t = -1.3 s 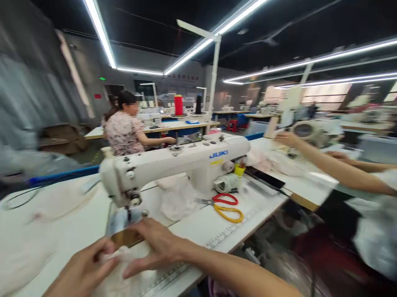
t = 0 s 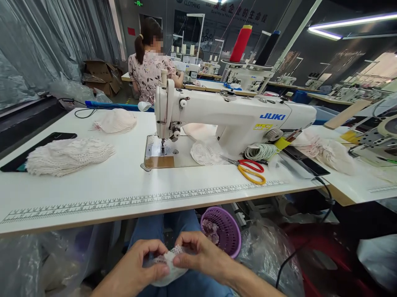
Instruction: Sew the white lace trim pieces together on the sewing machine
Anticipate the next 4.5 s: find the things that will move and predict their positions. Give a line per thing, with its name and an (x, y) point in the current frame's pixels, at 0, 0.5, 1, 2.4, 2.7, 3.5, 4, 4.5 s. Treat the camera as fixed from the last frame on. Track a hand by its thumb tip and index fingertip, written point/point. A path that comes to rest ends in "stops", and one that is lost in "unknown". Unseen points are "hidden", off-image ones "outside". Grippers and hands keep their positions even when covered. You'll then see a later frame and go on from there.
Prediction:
white lace piece with scalloped trim: (167, 266) (174, 262) (175, 262) (168, 263) (166, 264) (167, 263) (172, 249) (169, 252)
left hand: (171, 265)/(166, 265) (172, 252)/(166, 265) (173, 245)/(165, 266) (174, 261)/(173, 263) (173, 258)/(171, 262) (174, 256)/(173, 262) (168, 241)/(169, 252) (169, 238)/(167, 252)
right hand: (172, 265)/(177, 257) (184, 261)/(181, 258) (180, 268)/(183, 264) (173, 256)/(173, 250) (173, 254)/(177, 256) (176, 250)/(177, 252) (182, 247)/(181, 239) (170, 255)/(176, 244)

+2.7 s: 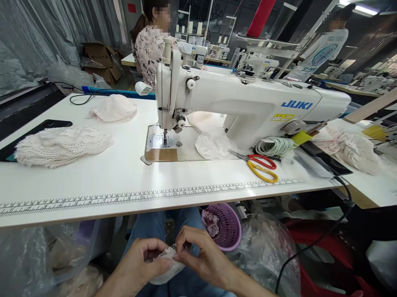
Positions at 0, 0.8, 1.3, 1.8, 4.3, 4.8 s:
white lace piece with scalloped trim: (166, 266) (168, 264) (173, 252) (170, 255) (157, 134) (157, 134)
left hand: (175, 260)/(172, 262) (176, 258)/(175, 262) (169, 243)/(170, 252) (170, 239)/(167, 252) (160, 146)/(164, 150) (163, 146)/(167, 149)
right hand: (175, 256)/(178, 258) (177, 251)/(178, 253) (185, 252)/(183, 241) (170, 262)/(178, 246) (169, 156)/(167, 148) (171, 148)/(170, 151)

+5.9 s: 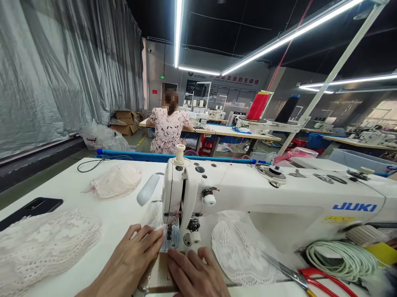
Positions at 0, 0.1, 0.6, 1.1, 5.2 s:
white lace piece with scalloped trim: (153, 227) (153, 225) (137, 285) outside hidden
left hand: (158, 254)/(165, 237) (157, 249)/(166, 236) (141, 251)/(155, 248) outside unknown
right hand: outside/(169, 260) outside/(169, 261) (176, 285)/(172, 275) outside unknown

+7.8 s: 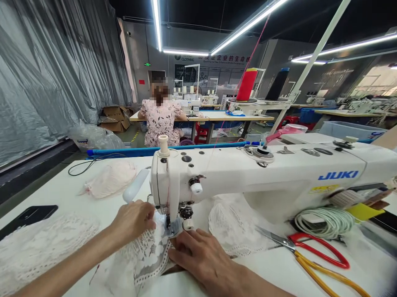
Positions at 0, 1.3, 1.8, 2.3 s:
white lace piece with scalloped trim: (141, 256) (139, 239) (140, 229) (141, 226)
right hand: (177, 258)/(170, 256) (179, 259)/(176, 257) (177, 249)/(172, 244) (179, 245)/(171, 245)

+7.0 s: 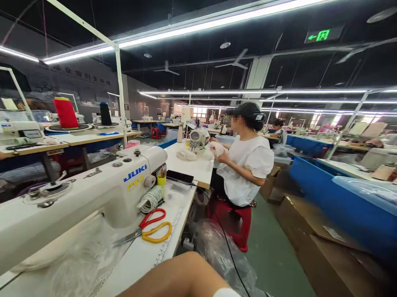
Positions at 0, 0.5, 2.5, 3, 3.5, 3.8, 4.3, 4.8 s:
small stack of white lace pieces: (81, 260) (81, 260) (84, 265) (161, 205) (122, 251) stops

